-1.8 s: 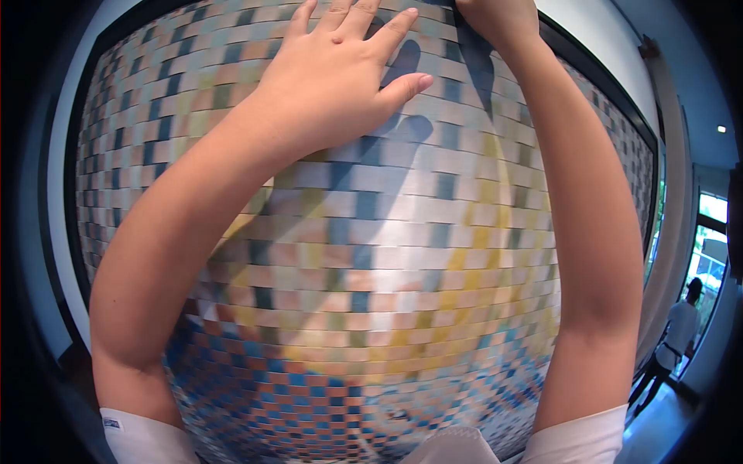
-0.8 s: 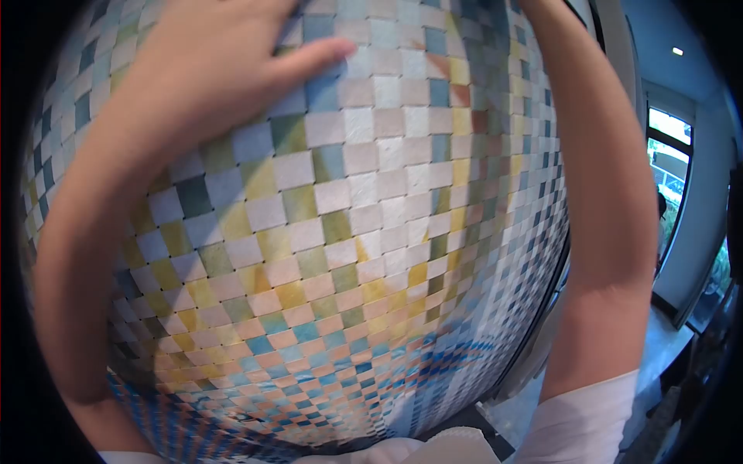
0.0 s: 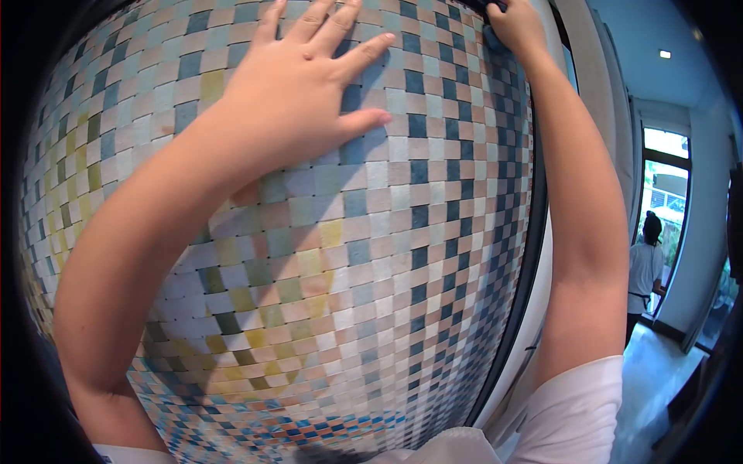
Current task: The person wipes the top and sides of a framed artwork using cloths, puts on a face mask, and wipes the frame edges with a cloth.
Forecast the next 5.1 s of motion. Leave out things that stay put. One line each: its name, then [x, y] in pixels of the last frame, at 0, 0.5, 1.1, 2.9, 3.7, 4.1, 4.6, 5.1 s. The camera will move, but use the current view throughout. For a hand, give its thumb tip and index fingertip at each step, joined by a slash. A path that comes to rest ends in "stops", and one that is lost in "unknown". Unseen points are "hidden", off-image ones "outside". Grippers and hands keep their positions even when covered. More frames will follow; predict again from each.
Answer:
blue cleaning cloth: [492, 35] [535, 50] [542, 160] [543, 59] [546, 45] [547, 94] [546, 223] [526, 320]
left hand: [377, 113]/[395, 34] [422, 155]/[441, 85] [468, 212]/[495, 149] [513, 204]/[531, 158] [511, 204]/[526, 161] [511, 207]/[528, 162] [521, 242]/[543, 195] [514, 278]/[542, 239]
right hand: [494, 6]/outside [539, 36]/[535, 26] [552, 154]/[551, 143] [548, 19]/[543, 14] [552, 27]/[547, 16] [539, 66]/[533, 71] [546, 205]/[541, 206] [523, 318]/[526, 317]

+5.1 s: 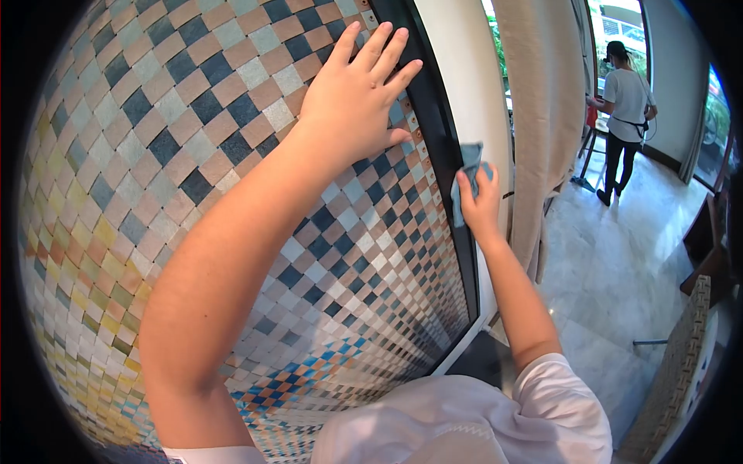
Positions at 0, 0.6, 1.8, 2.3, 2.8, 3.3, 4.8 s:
blue cleaning cloth: [467, 176] [398, 31] [436, 117] [431, 103] [431, 105] hidden [431, 102]
left hand: [402, 131]/[419, 64] [399, 174]/[398, 92] [391, 132]/[382, 56] [377, 96]/[388, 43] [377, 98]/[392, 46] [378, 104]/[402, 83] [377, 95]/[407, 73]
right hand: [460, 175]/[465, 172] [417, 50]/[400, 21] [448, 129]/[437, 101] [442, 122]/[431, 88] [443, 126]/[432, 91] unknown

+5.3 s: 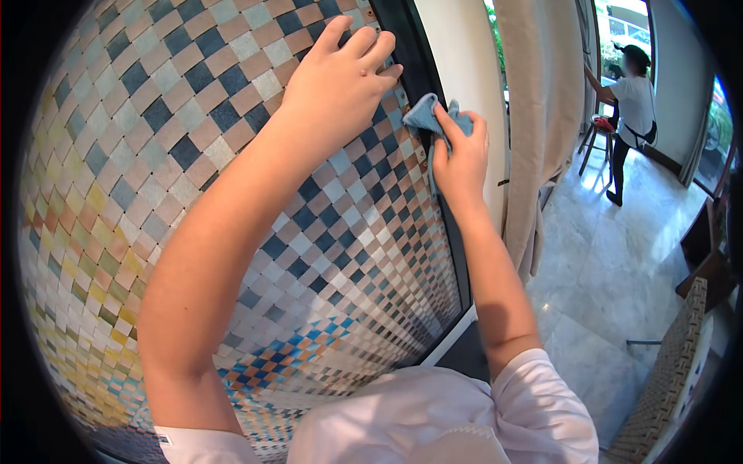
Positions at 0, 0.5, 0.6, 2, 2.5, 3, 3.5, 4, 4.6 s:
blue cleaning cloth: [432, 118] [432, 121] [438, 143] [455, 227] [418, 86] outside hidden hidden hidden
left hand: [363, 85]/[396, 63] [366, 93]/[390, 67] [369, 95]/[391, 69] [439, 263]/[438, 219] [398, 215]/[385, 151] [269, 25]/outside unknown
right hand: [442, 134]/[435, 100] [441, 141]/[435, 107] [446, 164]/[442, 133] [453, 237]/[458, 217] [422, 104]/[421, 76] outside unknown

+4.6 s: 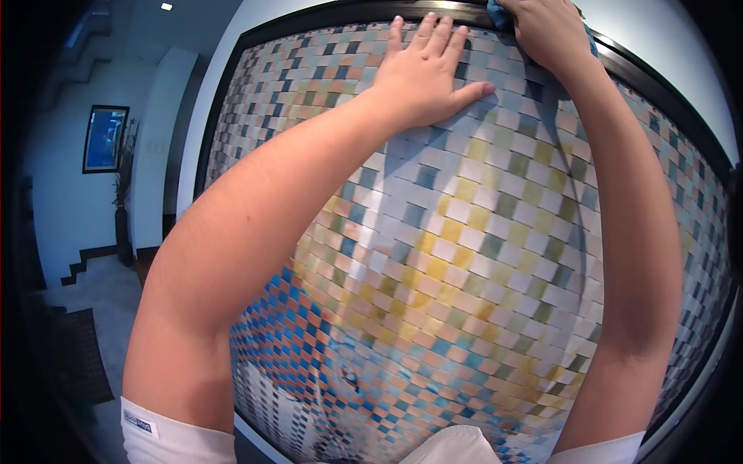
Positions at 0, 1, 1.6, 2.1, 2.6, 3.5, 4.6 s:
blue cleaning cloth: [502, 14] [535, 2] outside outside outside [270, 14] [249, 31]
left hand: [487, 91]/[462, 27] [420, 76]/[394, 20] unknown
right hand: [522, 17]/[516, 9] outside [351, 3]/outside [304, 13]/[331, 3] [280, 20]/[305, 9] [248, 32]/[259, 26] [236, 44]/[238, 42]

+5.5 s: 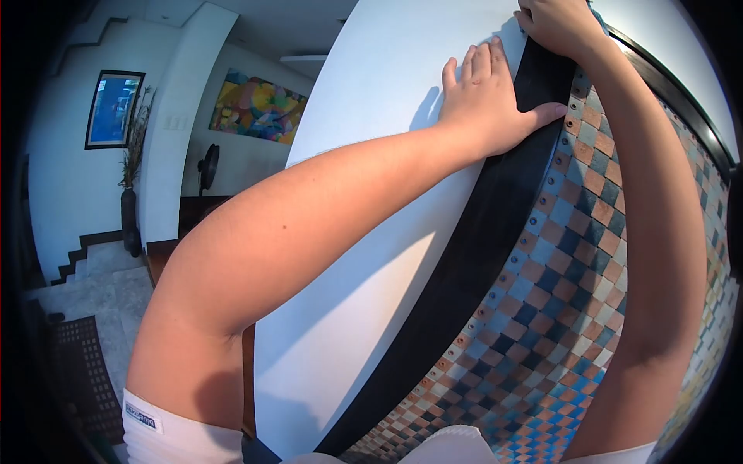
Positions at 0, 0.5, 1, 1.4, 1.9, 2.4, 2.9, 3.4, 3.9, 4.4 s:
blue cleaning cloth: [597, 19] [521, 26] [513, 56] [524, 75] [512, 134] [492, 156] [478, 181] [434, 331] [386, 404] [363, 424]
left hand: [560, 117]/[488, 37] [559, 123]/[493, 50] [550, 105]/[471, 42] [503, 127]/[463, 64] [489, 263]/[458, 151] [442, 316]/[402, 218] [408, 313]/[399, 221] [378, 335]/[398, 249] [365, 374]/[385, 335] [346, 391]/[365, 375]
right hand: [525, 15]/[536, 14] [528, 19]/[533, 17] [525, 49]/[527, 44] [505, 117]/[499, 99] [492, 187]/[486, 168] [463, 214]/[458, 196] [446, 244]/[452, 228] [379, 362]/[382, 339] [335, 408]/[338, 398] [325, 433]/[327, 429]

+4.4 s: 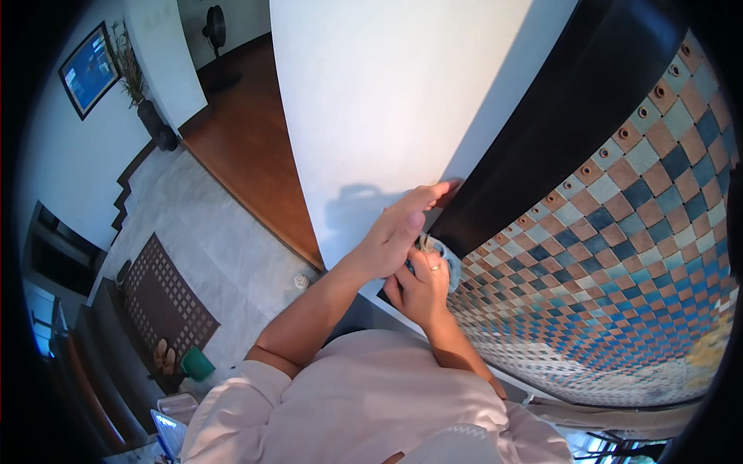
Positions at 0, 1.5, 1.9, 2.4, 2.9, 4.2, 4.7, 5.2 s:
blue cleaning cloth: [441, 258] [470, 204] [427, 243] [407, 274] [380, 311] [368, 372] [373, 320] [401, 261]
left hand: [421, 213]/[446, 182] [429, 217]/[475, 150] [400, 206]/[447, 192] [406, 277]/[412, 243] [376, 313]/[374, 306] [379, 357]/[383, 354] [371, 327]/[375, 302] [398, 257]/[389, 223]
right hand: [391, 275]/[393, 270] [469, 205]/[479, 180] [431, 243]/[426, 234] [412, 283]/[404, 270] [396, 296]/[395, 284] [374, 372]/[377, 366] [376, 323]/[389, 305] [411, 291]/[433, 291]

